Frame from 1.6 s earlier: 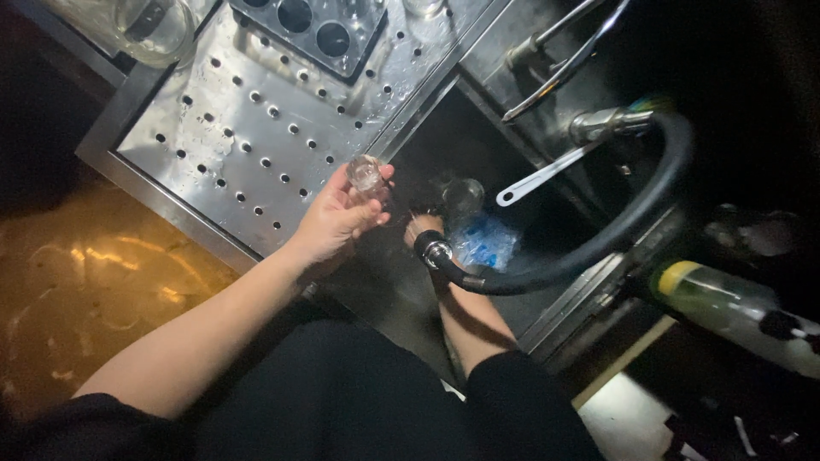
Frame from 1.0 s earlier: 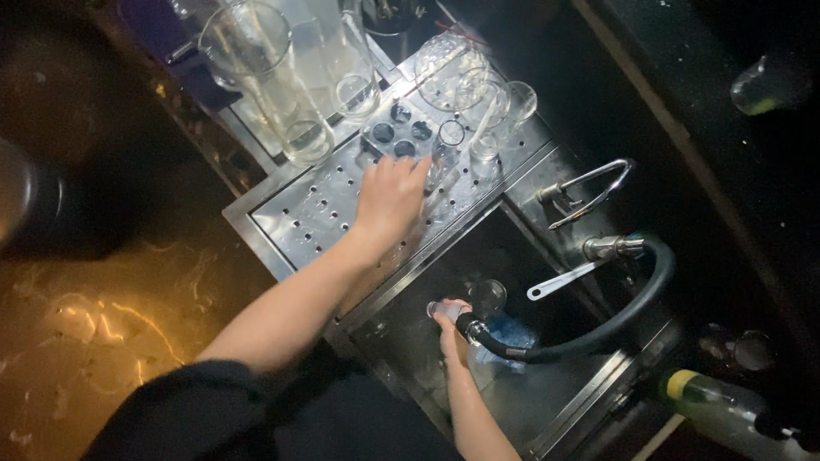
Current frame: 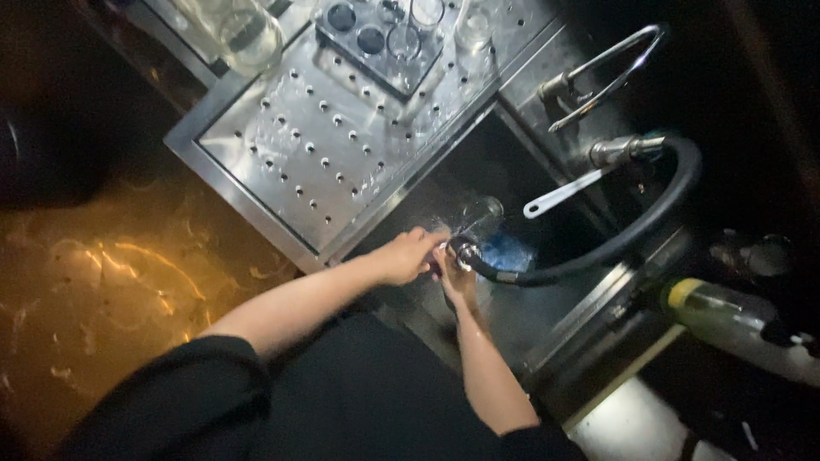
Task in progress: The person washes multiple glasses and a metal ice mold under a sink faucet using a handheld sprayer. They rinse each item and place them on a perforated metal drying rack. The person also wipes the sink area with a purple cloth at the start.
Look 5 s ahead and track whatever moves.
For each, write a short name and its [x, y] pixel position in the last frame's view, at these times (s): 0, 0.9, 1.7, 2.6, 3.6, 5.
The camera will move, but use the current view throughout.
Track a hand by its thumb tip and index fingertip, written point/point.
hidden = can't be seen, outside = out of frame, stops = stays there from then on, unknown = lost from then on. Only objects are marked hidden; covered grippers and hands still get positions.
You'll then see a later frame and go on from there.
clear shot glass: [442, 246] [406, 258] [423, 251] [391, 26] [383, 1] hidden
clear shot glass: hidden hidden hidden [440, 231] [435, 250] [408, 236]
left hand: [431, 273]/[445, 237] [414, 251]/[403, 268] [415, 261]/[406, 271] [377, 43]/outside [437, 249]/[434, 250] [404, 245]/[397, 263]
right hand: [439, 251]/[444, 246] [426, 201]/[435, 203] [431, 240]/[431, 234] [427, 232]/[441, 221] [430, 254]/[432, 247] [421, 257]/[430, 255]

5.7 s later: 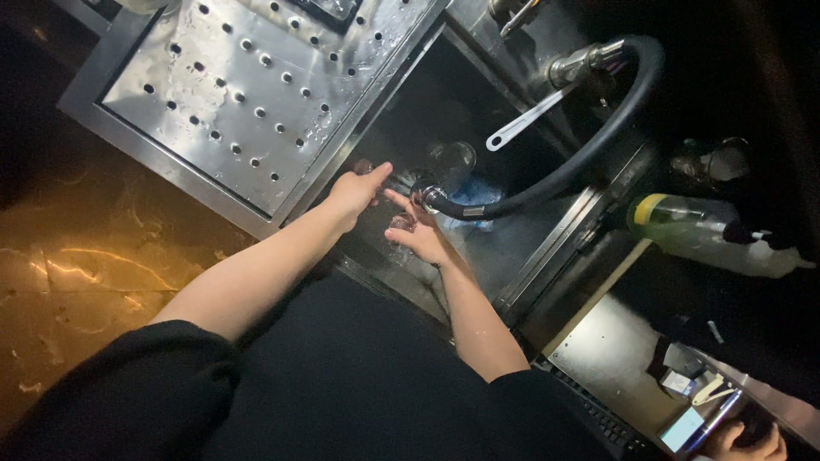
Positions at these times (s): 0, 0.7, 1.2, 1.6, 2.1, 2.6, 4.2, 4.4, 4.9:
clear shot glass: [372, 173] [386, 169] [390, 157] [387, 157] [399, 153] [413, 158] [384, 166] [387, 170] [414, 133]
clear shot glass: [401, 238] [401, 245] [411, 242] [398, 251] [407, 252] hidden hidden hidden [417, 216]
left hand: [390, 169]/[376, 184] [401, 173]/[407, 183] [401, 157]/[406, 175] [401, 146]/[405, 165] [416, 139]/[414, 165] [404, 149]/[419, 164] [405, 177]/[385, 182] [397, 173]/[385, 179] [421, 154]/[420, 128]
right hand: [383, 230]/[385, 202] [423, 219]/[403, 228] [390, 219]/[389, 225] [383, 240]/[391, 210] [373, 230]/[391, 210] [385, 228]/[388, 216] [404, 184]/[414, 184] [402, 193]/[403, 195] [416, 205]/[435, 180]

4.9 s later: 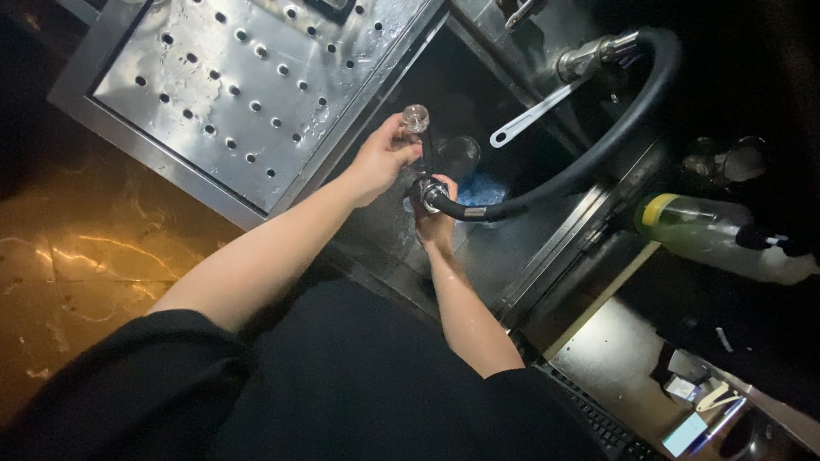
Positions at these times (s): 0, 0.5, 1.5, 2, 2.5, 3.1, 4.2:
clear shot glass: [415, 125] [389, 142] [394, 135] [411, 113] [414, 148] [302, 43] outside
clear shot glass: [418, 211] [397, 235] [399, 233] [407, 189] [400, 171] [392, 150] hidden
left hand: [422, 148]/[421, 120] [405, 157]/[405, 152] [408, 149]/[396, 146] [424, 127]/[422, 117] [422, 173]/[435, 129] [340, 82]/[324, 41] [398, 137]/[410, 109]
right hand: [418, 199]/[437, 175] [406, 201]/[408, 206] [398, 201]/[409, 194] [395, 183]/[420, 170] [394, 190]/[420, 170] [386, 153]/[419, 141] [407, 167]/[427, 131]

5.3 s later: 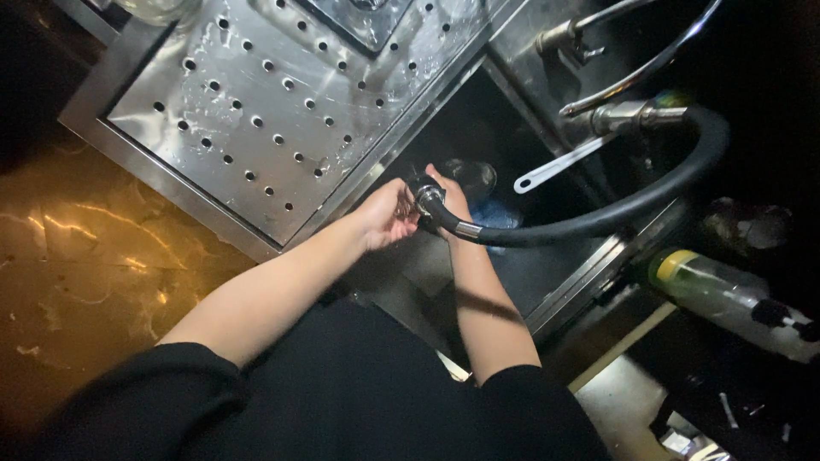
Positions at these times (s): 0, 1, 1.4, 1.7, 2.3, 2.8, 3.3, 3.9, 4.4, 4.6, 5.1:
clear shot glass: [413, 205] [400, 187] [379, 222] [371, 240] [340, 112] outside outside stops
clear shot glass: hidden hidden hidden hidden [414, 186] [428, 173] [431, 188] [399, 198] [385, 192] [394, 213] [357, 201]
left hand: [415, 195]/[417, 210] [399, 174]/[408, 191] [375, 205]/[380, 225] [366, 227]/[372, 246] [349, 150]/[337, 125] [341, 12]/outside [414, 204]/[435, 183] [391, 184]/[401, 200] [387, 191]/[378, 195] [395, 226]/[383, 207] [364, 215]/[339, 188]
right hand: [425, 164]/[425, 196] [401, 233]/[405, 239] [369, 227]/[373, 231] [361, 245]/[369, 249] [404, 206]/[408, 201] [409, 186]/[428, 161] [398, 198]/[419, 180] [413, 178]/[408, 195] [409, 197]/[413, 187] [420, 231]/[429, 213] [416, 235]/[424, 229]

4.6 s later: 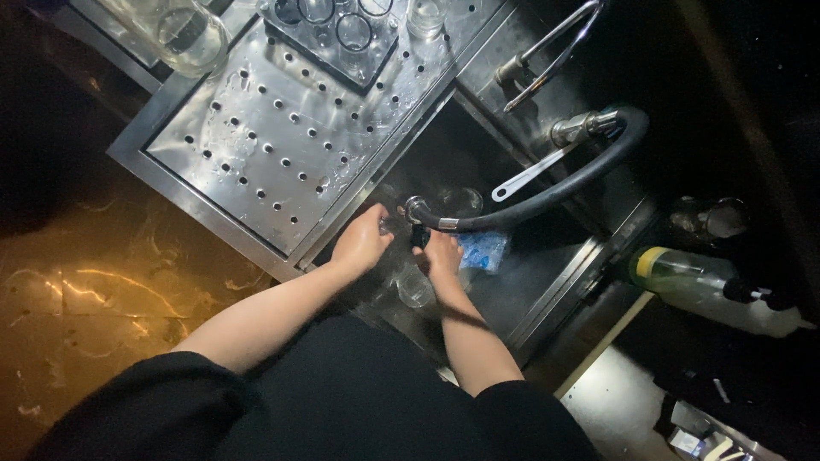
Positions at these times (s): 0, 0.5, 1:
clear shot glass: [389, 225] [352, 201] [283, 111]
left hand: [391, 236]/[380, 221] [358, 211]/[336, 192] [324, 118]/[291, 92]
right hand: [418, 250]/[425, 234] [414, 256]/[422, 251] [390, 280]/[398, 287]

